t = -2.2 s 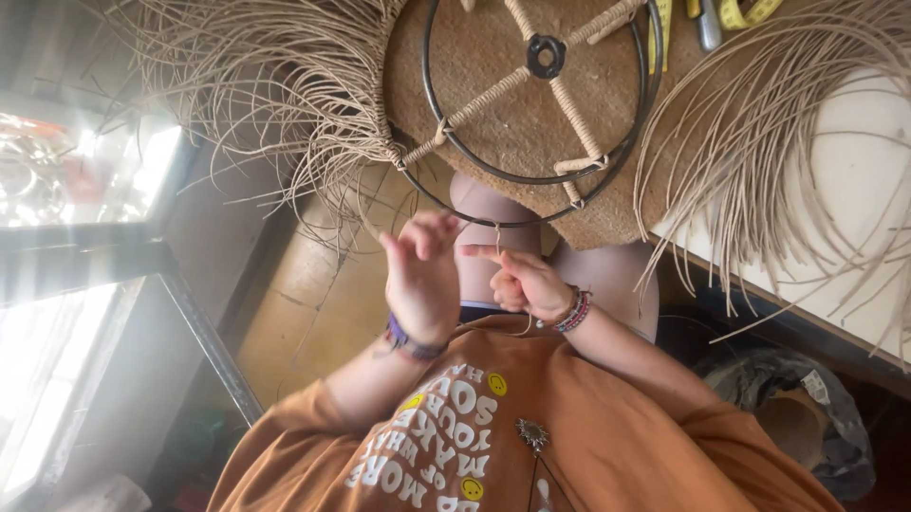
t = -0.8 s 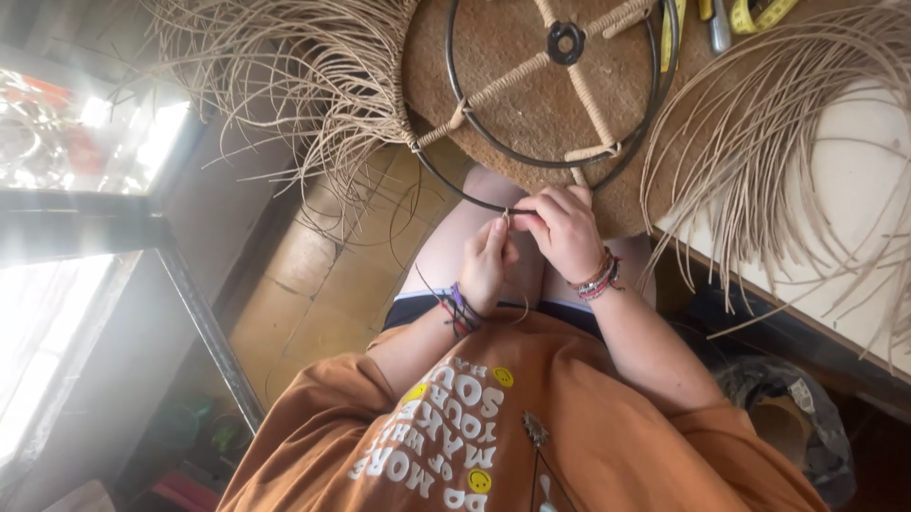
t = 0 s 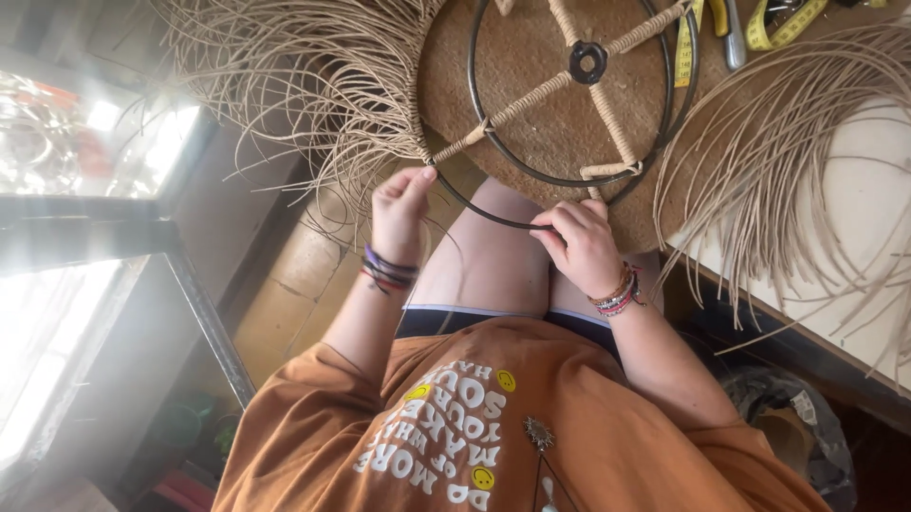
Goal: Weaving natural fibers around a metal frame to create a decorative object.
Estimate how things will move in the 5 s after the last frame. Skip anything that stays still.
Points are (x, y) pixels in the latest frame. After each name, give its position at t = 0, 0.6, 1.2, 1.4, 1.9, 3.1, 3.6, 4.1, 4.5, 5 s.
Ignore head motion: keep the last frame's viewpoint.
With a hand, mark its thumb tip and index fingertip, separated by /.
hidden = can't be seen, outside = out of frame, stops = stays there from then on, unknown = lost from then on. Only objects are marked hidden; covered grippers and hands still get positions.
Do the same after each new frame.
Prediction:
round metal frame with fiber fringe: (574, 75) (555, 66) stops
tan fiber strand: hidden hidden (831, 203) (856, 295) (597, 332) (546, 263) (552, 274) (515, 216) (549, 238) (551, 222)
left hand: (430, 169)/(436, 176) (554, 245)/(548, 246) (667, 284)/(676, 292) (711, 248)/(737, 247) (503, 187)/(533, 203) (507, 187)/(541, 193) (448, 235)/(522, 188) (507, 220)/(507, 200) (532, 328)/(542, 303) (564, 205)/(539, 216)
right hand: (529, 231)/(532, 223) (716, 236)/(709, 225) (834, 211)/(823, 201) (858, 296)/(799, 305) (706, 335)/(684, 325) (571, 318)/(566, 321) (589, 303)/(580, 310) (527, 214)/(523, 204) (562, 259)/(540, 246) (552, 243)/(552, 233)

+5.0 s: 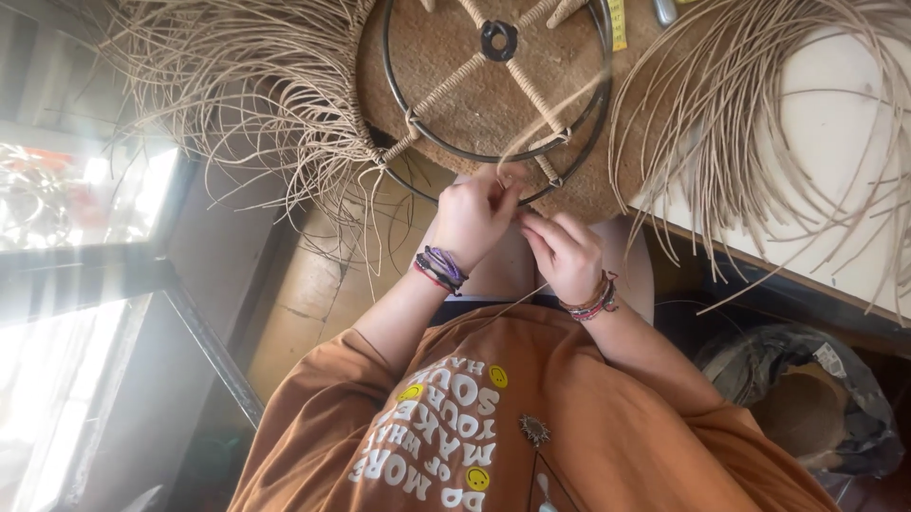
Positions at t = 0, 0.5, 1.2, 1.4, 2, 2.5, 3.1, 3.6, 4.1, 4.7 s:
tan fiber strand: (518, 206) (503, 218) (482, 220) (478, 217) (477, 212) (477, 210) (480, 214) (422, 202) (381, 176) (388, 169)
left hand: (527, 187)/(506, 202) (479, 257)/(494, 231) (414, 168)/(432, 215) (380, 140)/(406, 188) (358, 145)/(393, 192) (470, 213)/(478, 188) (471, 219)/(492, 215) (425, 194)/(426, 196) (399, 183)/(362, 175) (395, 169)/(376, 167)
right hand: (523, 226)/(520, 217) (521, 231)/(510, 230) (493, 233)/(497, 242) (493, 232)/(509, 250) (497, 231)/(500, 242) (480, 248)/(483, 265) (481, 207)/(487, 201) (489, 210)/(494, 206) stops

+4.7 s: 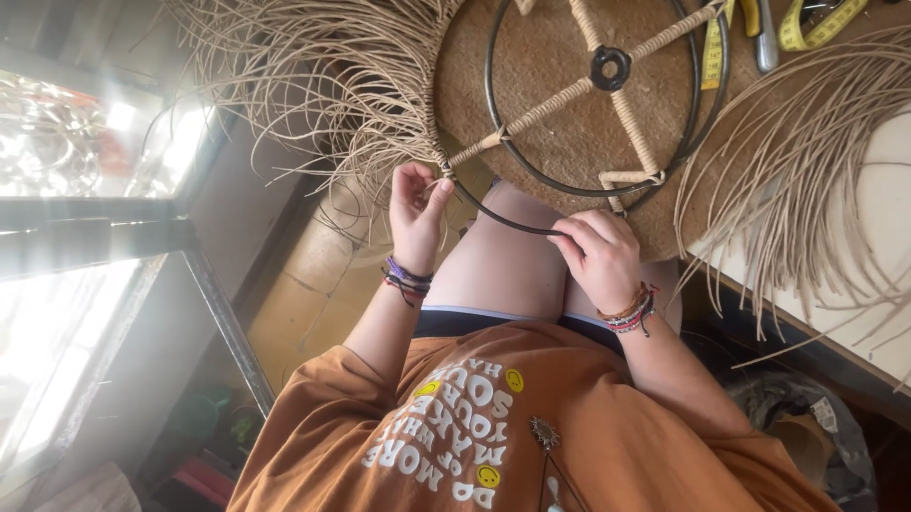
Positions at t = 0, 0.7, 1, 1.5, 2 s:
tan fiber strand: hidden hidden (807, 232) (832, 230) (870, 182)
left hand: (453, 177)/(434, 172) (627, 284)/(624, 277) (702, 305)/(700, 300) (782, 318)/(794, 314) (723, 298)/(728, 297)
right hand: (549, 232)/(553, 227) (720, 253)/(715, 243) (833, 232)/(813, 226) (814, 248)/(835, 229) (878, 190)/(880, 180)

